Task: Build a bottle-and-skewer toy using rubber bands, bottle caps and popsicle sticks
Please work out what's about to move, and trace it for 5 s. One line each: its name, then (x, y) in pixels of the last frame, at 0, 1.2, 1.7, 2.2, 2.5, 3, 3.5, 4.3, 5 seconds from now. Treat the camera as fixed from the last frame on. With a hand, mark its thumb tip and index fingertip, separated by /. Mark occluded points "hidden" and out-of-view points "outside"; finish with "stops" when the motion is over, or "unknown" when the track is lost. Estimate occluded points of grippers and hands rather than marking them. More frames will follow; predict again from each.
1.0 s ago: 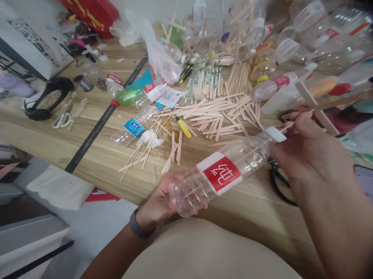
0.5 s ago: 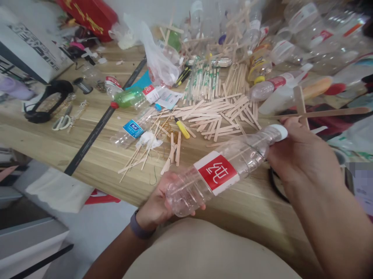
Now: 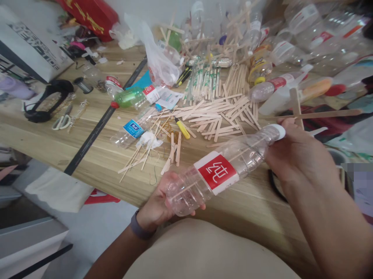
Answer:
red-label clear bottle toy with skewer propeller and string: (219, 172) (218, 176) (235, 179) (243, 178) (225, 160) (199, 146) (210, 156) (235, 164) (231, 161)
left hand: (174, 196)/(183, 177) (183, 194)/(188, 167) (203, 243)/(211, 166) (232, 237)/(233, 192) (225, 213)/(224, 163) (205, 186)/(199, 152) (211, 198)/(208, 168) (229, 207)/(221, 162) (221, 202)/(216, 157)
right hand: (275, 121)/(287, 126) (290, 114)/(276, 114) (305, 94)/(287, 94) (306, 92)/(278, 86) (248, 174)/(233, 166) unknown

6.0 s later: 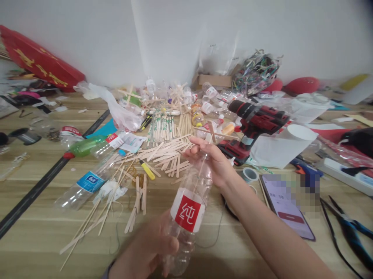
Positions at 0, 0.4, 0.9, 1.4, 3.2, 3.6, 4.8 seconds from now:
red-label clear bottle toy with skewer propeller and string: (189, 208) (183, 194) (188, 200) (188, 203) (163, 197) (169, 193) (171, 174)
left hand: (178, 241)/(191, 225) (186, 221)/(177, 194) (187, 226)/(182, 205) (194, 245)/(188, 215) (177, 216)/(176, 202) (173, 197)/(180, 195) (179, 197)/(172, 184)
right hand: (199, 144)/(192, 139) (193, 143)/(191, 141) (195, 145)/(192, 141) (193, 149)/(186, 140) (196, 143)/(191, 131) (186, 194)/(183, 183) (247, 215)/(239, 213)

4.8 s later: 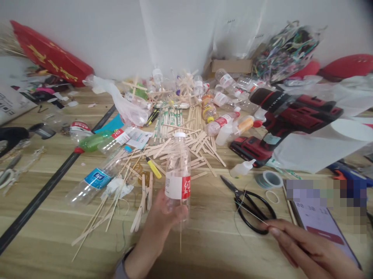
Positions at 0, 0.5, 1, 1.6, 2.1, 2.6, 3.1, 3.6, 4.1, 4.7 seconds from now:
red-label clear bottle toy with skewer propeller and string: (178, 182) (181, 179) (186, 181) (186, 181) (186, 181) (186, 181) (186, 181) (186, 181) (186, 181) (195, 177)
yellow rubber band: hidden hidden hidden hidden hidden hidden (129, 175) (165, 211) (221, 275) (204, 233)
left hand: (187, 203)/(179, 186) (189, 190)/(180, 178) (175, 193)/(170, 180) (149, 193)/(150, 189) (144, 179)/(145, 185) (139, 178)/(144, 182) (128, 169)/(125, 172) (159, 209)/(157, 214) (216, 256)/(207, 257) (205, 237)/(206, 231)
right hand: (269, 230)/(257, 225) (254, 227)/(244, 220) (244, 236)/(235, 217) (218, 240)/(212, 226) (216, 236)/(210, 224) (216, 237)/(210, 225) (216, 233)/(210, 225) (220, 232)/(213, 228) (239, 270)/outside (204, 228)/(203, 228)

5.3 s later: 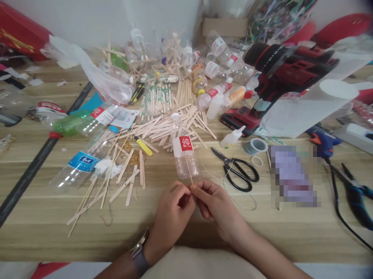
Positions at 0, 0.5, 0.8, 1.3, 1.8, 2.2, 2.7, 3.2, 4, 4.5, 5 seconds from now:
red-label clear bottle toy with skewer propeller and string: (184, 146) (187, 149) (191, 148) (185, 148) (184, 149) (180, 149) (185, 147) (181, 149) (166, 148) (172, 148) (174, 147)
yellow rubber band: (192, 193) (191, 191) (193, 192) (192, 197) (191, 198) (192, 202) (194, 200) (193, 201) (198, 209) (197, 204) (193, 200)
left hand: (189, 194)/(190, 204) (182, 193)/(180, 197) (180, 194)/(187, 193) (189, 191)/(195, 191) (189, 194)/(196, 194) (194, 202)/(190, 212) (198, 196)/(194, 201) (203, 200)/(189, 203) (199, 188)/(189, 195) (199, 191)/(189, 200) (199, 194)/(191, 200)
right hand: (189, 183)/(193, 194) (195, 188)/(199, 200) (194, 192)/(192, 199) (193, 196)/(193, 206) (190, 200)/(194, 212) (194, 202)/(196, 214) (193, 202)/(196, 216) (189, 198)/(190, 203) (208, 214)/(207, 224) (198, 216)/(191, 216) (184, 206)/(189, 215)

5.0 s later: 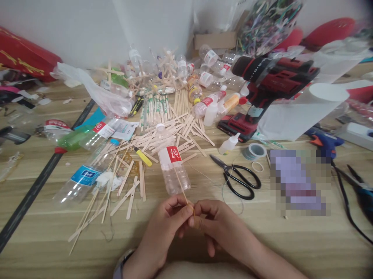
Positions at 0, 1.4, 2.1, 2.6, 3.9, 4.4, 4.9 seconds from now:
red-label clear bottle toy with skewer propeller and string: (171, 158) (174, 159) (169, 157) (166, 155) (151, 168) (154, 167) (190, 157)
yellow rubber band: (193, 212) (192, 207) (190, 206) (193, 211) (190, 201) (194, 204) (199, 203)
left hand: (197, 205)/(191, 212) (192, 216)/(191, 223) (196, 206)/(192, 214) (197, 202)/(189, 209) (191, 208)/(195, 211) (189, 212)/(198, 217) (176, 216)/(184, 214)
right hand: (183, 218)/(189, 228) (192, 214)/(194, 230) (189, 207)/(188, 213) (195, 213)/(201, 223) (183, 204)/(186, 220) (194, 206)/(194, 213) (200, 205)/(200, 206)

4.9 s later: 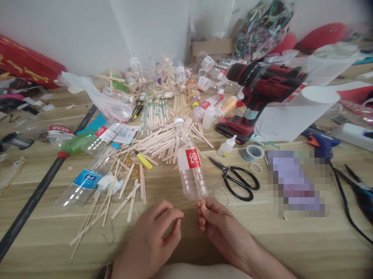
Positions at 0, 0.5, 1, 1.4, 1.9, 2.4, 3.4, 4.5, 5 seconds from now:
red-label clear bottle toy with skewer propeller and string: (189, 160) (194, 158) (181, 156) (177, 157) (174, 155) (173, 156) (177, 156) (174, 150) (176, 146)
yellow rubber band: (198, 205) (193, 205) (193, 201) (192, 207) (194, 212) (190, 207) (188, 208) (189, 207) (190, 205)
left hand: (176, 217)/(184, 215) (176, 206)/(180, 215) (204, 206)/(203, 212) (198, 202)/(190, 212) (198, 204)/(190, 211) (197, 206)/(188, 213) (192, 206)/(192, 210) (176, 205)/(177, 204) (184, 204)/(188, 206)
right hand: (199, 206)/(199, 208) (194, 206)/(194, 209) (193, 205)/(196, 210) (190, 207)/(191, 212) (202, 216)/(204, 223) (202, 224)/(215, 238) (184, 210)/(189, 225) (193, 208)/(192, 215) (192, 209)/(192, 220)

